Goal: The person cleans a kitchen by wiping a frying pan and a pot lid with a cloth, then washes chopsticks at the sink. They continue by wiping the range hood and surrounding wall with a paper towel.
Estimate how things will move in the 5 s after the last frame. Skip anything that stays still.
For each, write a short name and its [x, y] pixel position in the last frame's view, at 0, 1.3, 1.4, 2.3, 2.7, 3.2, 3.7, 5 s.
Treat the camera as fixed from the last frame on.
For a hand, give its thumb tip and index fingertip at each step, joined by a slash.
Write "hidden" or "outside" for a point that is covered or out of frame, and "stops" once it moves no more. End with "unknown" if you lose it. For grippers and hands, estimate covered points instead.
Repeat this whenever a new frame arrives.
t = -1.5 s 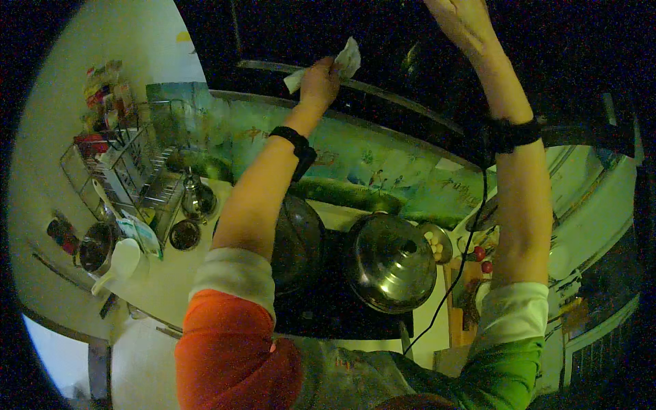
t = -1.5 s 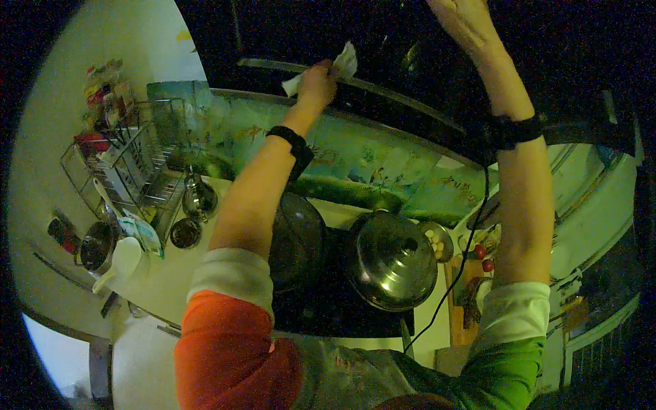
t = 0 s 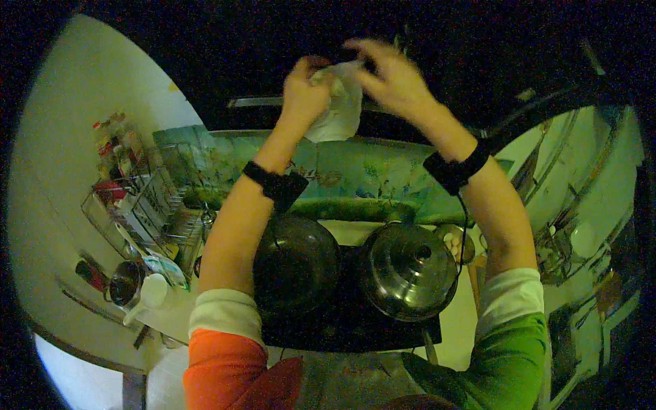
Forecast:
white paper towel: [337, 102] [435, 65] [436, 71] [442, 112] [443, 125] [476, 87] [452, 127] [489, 69]
left hand: [331, 74]/[317, 53] [358, 113]/[352, 103] [363, 111]/[357, 98] [394, 115]/[390, 101] [390, 125]/[385, 113] [396, 120]/[390, 111] [393, 104]/[389, 97] [386, 90]/[396, 55]
right hand: [350, 72]/[350, 40] [452, 80]/[449, 70] [494, 44]/[495, 40] [508, 63]/[512, 59] [457, 128]/[456, 116] [488, 99]/[492, 88] [460, 134]/[454, 125] [497, 69]/[504, 56]

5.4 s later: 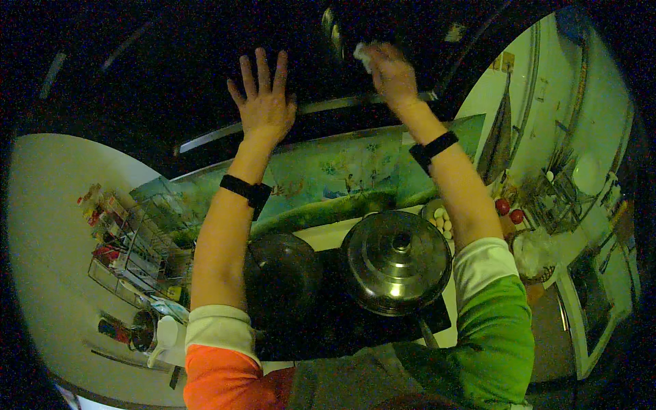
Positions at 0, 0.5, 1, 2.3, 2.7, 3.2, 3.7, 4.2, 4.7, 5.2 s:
white paper towel: [364, 55] [369, 71] [374, 85] [324, 34] [331, 95] [303, 60] [306, 74] [310, 87] [294, 135] [278, 152]
left hand: [292, 93]/[285, 53] [289, 99]/[286, 54] [283, 114]/[281, 82] [289, 131]/[282, 106] [286, 137]/[281, 111] [291, 136]/[282, 106] [281, 139]/[272, 116] [279, 147]/[270, 125] [266, 150]/[275, 135] [269, 167]/[270, 157]
right hand: [372, 64]/[362, 50] outside [370, 97]/[354, 88] [339, 43]/[323, 36] [340, 97]/[330, 93] [317, 65]/[300, 60] [308, 19]/[303, 11] [307, 100]/[293, 96] [300, 118]/[288, 108] [292, 135]/[285, 120]

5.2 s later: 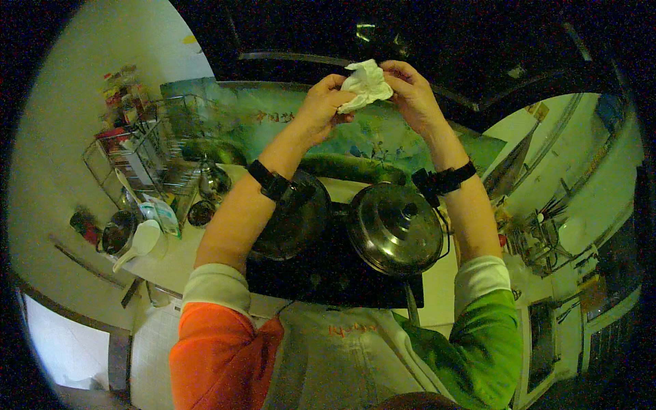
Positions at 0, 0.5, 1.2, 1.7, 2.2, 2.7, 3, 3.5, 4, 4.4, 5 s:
white paper towel: [366, 84] [347, 78] outside [356, 56] [323, 29] outside [297, 26] outside [276, 52] outside [242, 40]
left hand: [354, 91]/[354, 86] [345, 71]/[344, 65] [316, 39]/[302, 4] [303, 43]/[295, 6] [297, 38]/[284, 2] [270, 49]/[256, 25] [272, 60]/[260, 37] [266, 67]/[254, 42] [261, 82]/[249, 61] [263, 74]/[247, 54] [247, 79]/[239, 64]
right hand: [387, 76]/[381, 65] [362, 78]/[363, 66] outside [367, 55]/[357, 50] [334, 36]/[322, 30] outside [309, 34]/[297, 30] outside [288, 56]/[277, 54] outside [253, 37]/[245, 36]

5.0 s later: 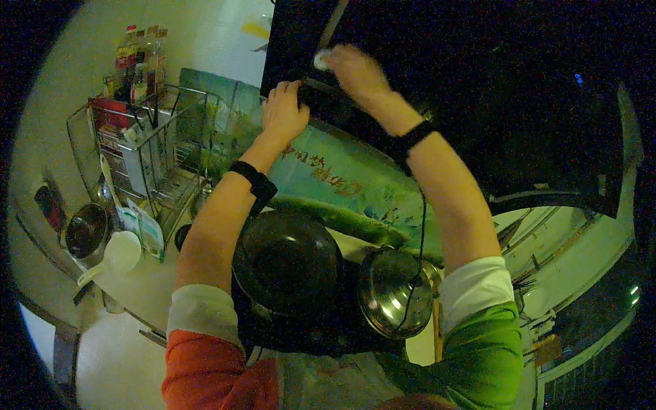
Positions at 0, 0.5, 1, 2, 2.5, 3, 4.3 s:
white paper towel: [323, 59] [344, 55] [361, 63] [393, 82] [387, 134] [414, 150] [433, 46]
left hand: [301, 104]/[297, 82] [312, 108]/[308, 85] [339, 105]/[336, 68] [352, 114]/[353, 78] [353, 120]/[352, 98] [405, 150]/[402, 140] [452, 52]/[423, 34]
right hand: [337, 63]/[328, 56] [359, 66]/[344, 58] [427, 18]/[421, 13] [403, 95]/[393, 85] [399, 126]/[394, 117] [427, 149]/[421, 139] [518, 87]/[535, 66]

